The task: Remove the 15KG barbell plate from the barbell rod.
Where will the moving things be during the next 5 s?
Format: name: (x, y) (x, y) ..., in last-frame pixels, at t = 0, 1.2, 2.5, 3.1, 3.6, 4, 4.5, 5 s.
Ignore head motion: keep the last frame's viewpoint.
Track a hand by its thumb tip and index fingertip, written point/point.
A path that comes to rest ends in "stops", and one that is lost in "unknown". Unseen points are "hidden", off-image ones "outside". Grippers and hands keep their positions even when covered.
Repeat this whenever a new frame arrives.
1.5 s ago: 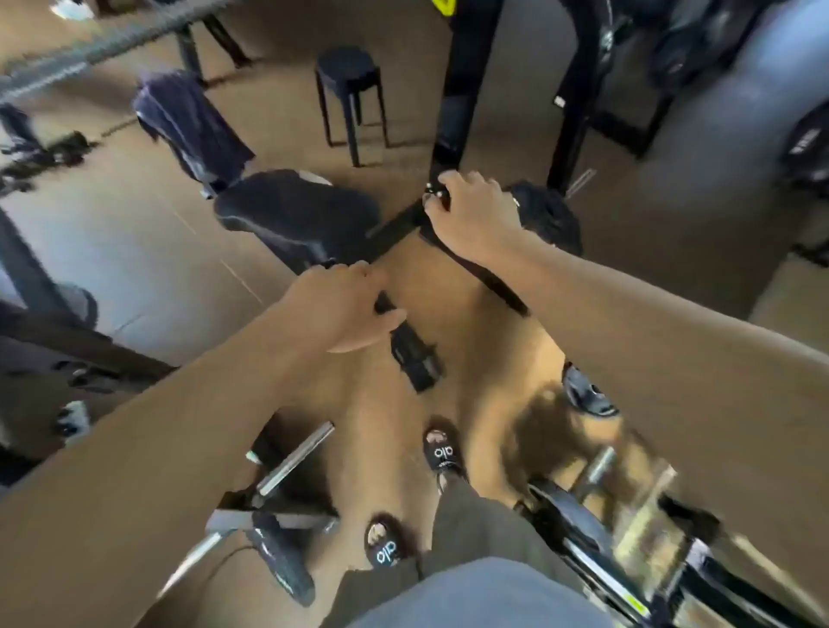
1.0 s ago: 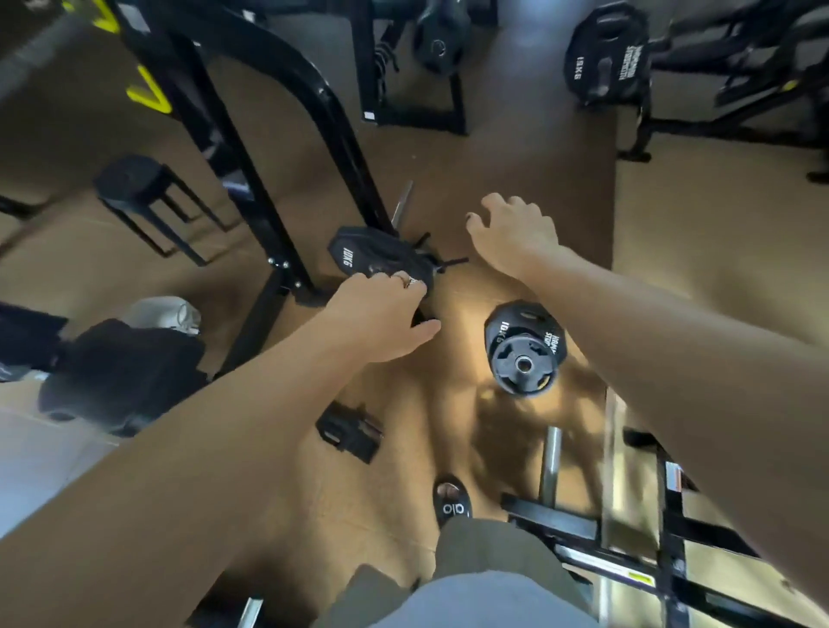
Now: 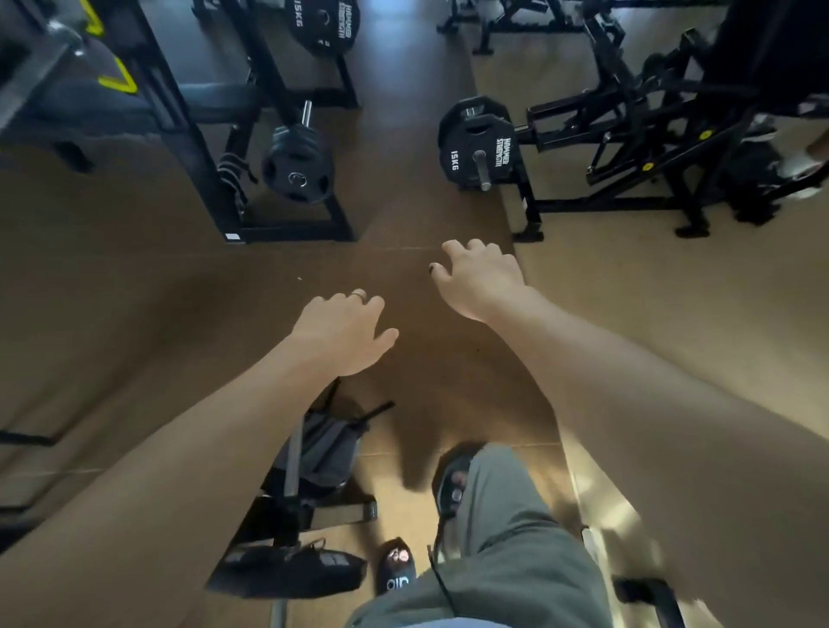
black 15KG weight plate: (321, 22) (321, 22) (325, 38) (328, 71) (335, 75) stops
left hand: (398, 326)/(381, 297) outside outside outside outside stops
right hand: (437, 260)/(448, 249) outside outside outside outside stops

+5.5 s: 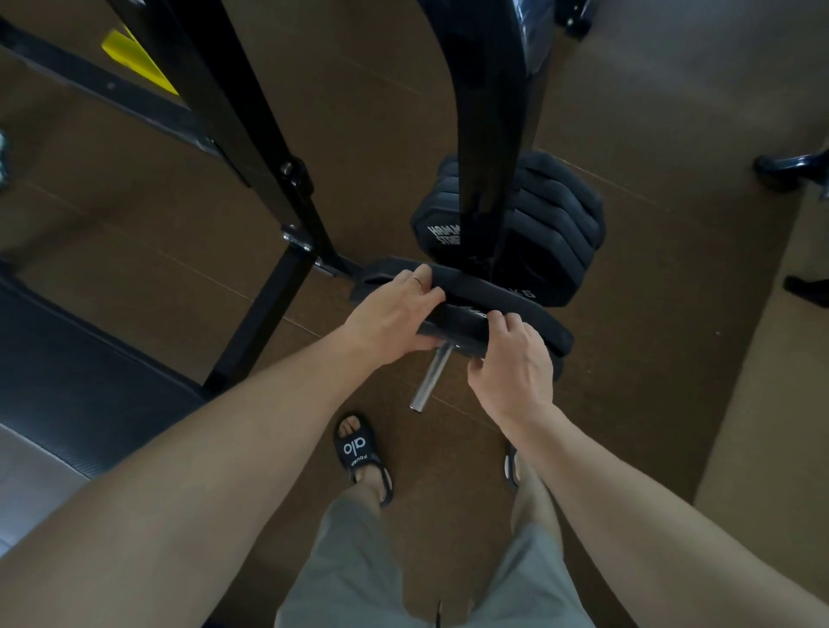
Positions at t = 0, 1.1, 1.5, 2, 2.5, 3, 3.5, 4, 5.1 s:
black 15KG weight plate: (456, 330) (401, 375) (399, 379) (369, 452) (434, 576) outside outside outside outside
left hand: (440, 337)/(437, 299) (379, 384)/(378, 353) (370, 373)/(387, 335) (342, 448)/(357, 418) (335, 473)/(341, 482) (637, 538)/(663, 556) (638, 480)/(710, 566) outside outside
right hand: (472, 354)/(493, 310) (426, 399)/(426, 383) (416, 415)/(419, 409) (390, 489)/(396, 489) outside unknown

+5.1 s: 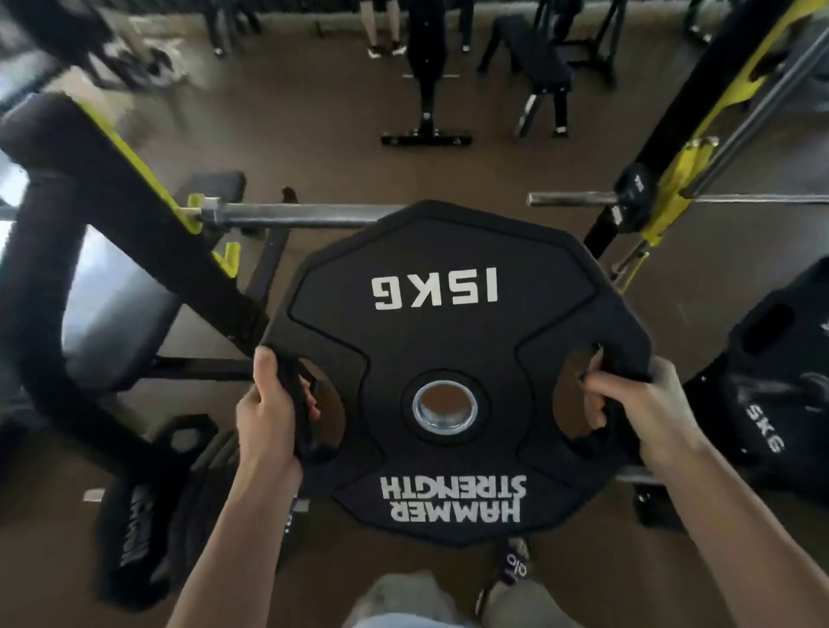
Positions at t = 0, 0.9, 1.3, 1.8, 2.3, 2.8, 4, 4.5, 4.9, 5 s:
black 15KG weight plate: (449, 382) (431, 251) (402, 254) (385, 255) (370, 266) (340, 267) (267, 246) (209, 251) (209, 245) (208, 243)
left hand: (259, 351)/(307, 392) (360, 224)/(381, 245) (372, 251)/(391, 246) (399, 264)/(407, 242) (406, 276)/(399, 267) (370, 284)/(356, 308) (248, 198)/(253, 266) (154, 219)/(186, 273) (152, 224)/(187, 276) (152, 231)/(191, 279)
right hand: (581, 380)/(597, 396) (496, 188)/(504, 186) (450, 183)/(458, 176) (428, 172)/(434, 162) (412, 188)/(410, 180) (387, 184)/(382, 173) (289, 130)/(295, 153) (229, 138)/(237, 161) (239, 138)/(252, 158) (244, 142)/(254, 157)

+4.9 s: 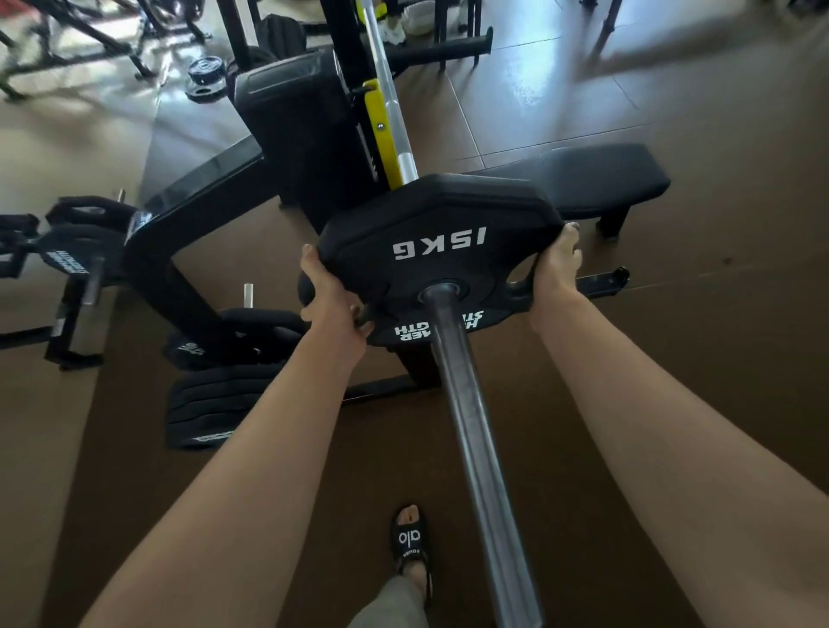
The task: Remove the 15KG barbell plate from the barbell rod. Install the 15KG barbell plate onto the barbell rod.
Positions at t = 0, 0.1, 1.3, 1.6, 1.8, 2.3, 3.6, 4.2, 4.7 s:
black 15KG weight plate: (440, 262) (439, 260) (380, 320) stops
black 15KG weight plate: (233, 339) (233, 339) (233, 339) (233, 339) (233, 339) (233, 339) (236, 335) (243, 316) (245, 318)
left hand: (313, 242)/(327, 288) (305, 248)/(327, 293) outside outside outside/(10, 312) (78, 228)/(108, 216) (296, 333)/(287, 326) (318, 298)/(304, 297) (320, 304)/(324, 306)
right hand: (571, 231)/(573, 253) (560, 244)/(568, 258) (46, 414)/(55, 421) (59, 353)/(91, 359) (93, 329)/(123, 340) (145, 286)/(181, 313) (187, 338)/(187, 353) (189, 322)/(194, 342) (176, 344)/(190, 331)

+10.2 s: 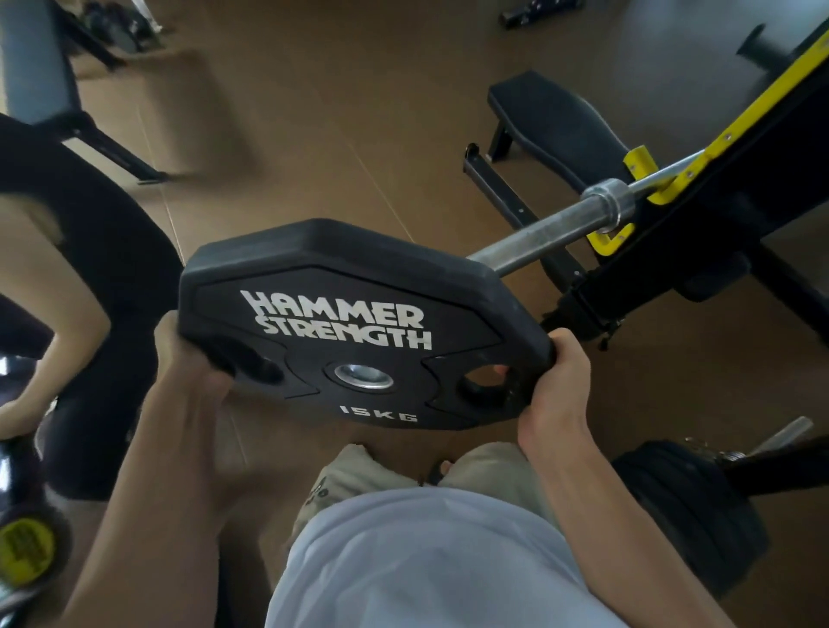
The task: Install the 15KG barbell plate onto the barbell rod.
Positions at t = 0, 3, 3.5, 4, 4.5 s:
black 15KG weight plate: (365, 337) (377, 319) (472, 260) (505, 238) (594, 200)
left hand: (211, 311)/(232, 300) (311, 197)/(301, 201) (379, 143)/(399, 162) (434, 129)/(444, 142) (528, 76)/(529, 129)
right hand: (534, 338)/(539, 356) (458, 429)/(442, 424) (574, 359)/(576, 365) (604, 344)/(605, 339) (722, 303)/(696, 290)

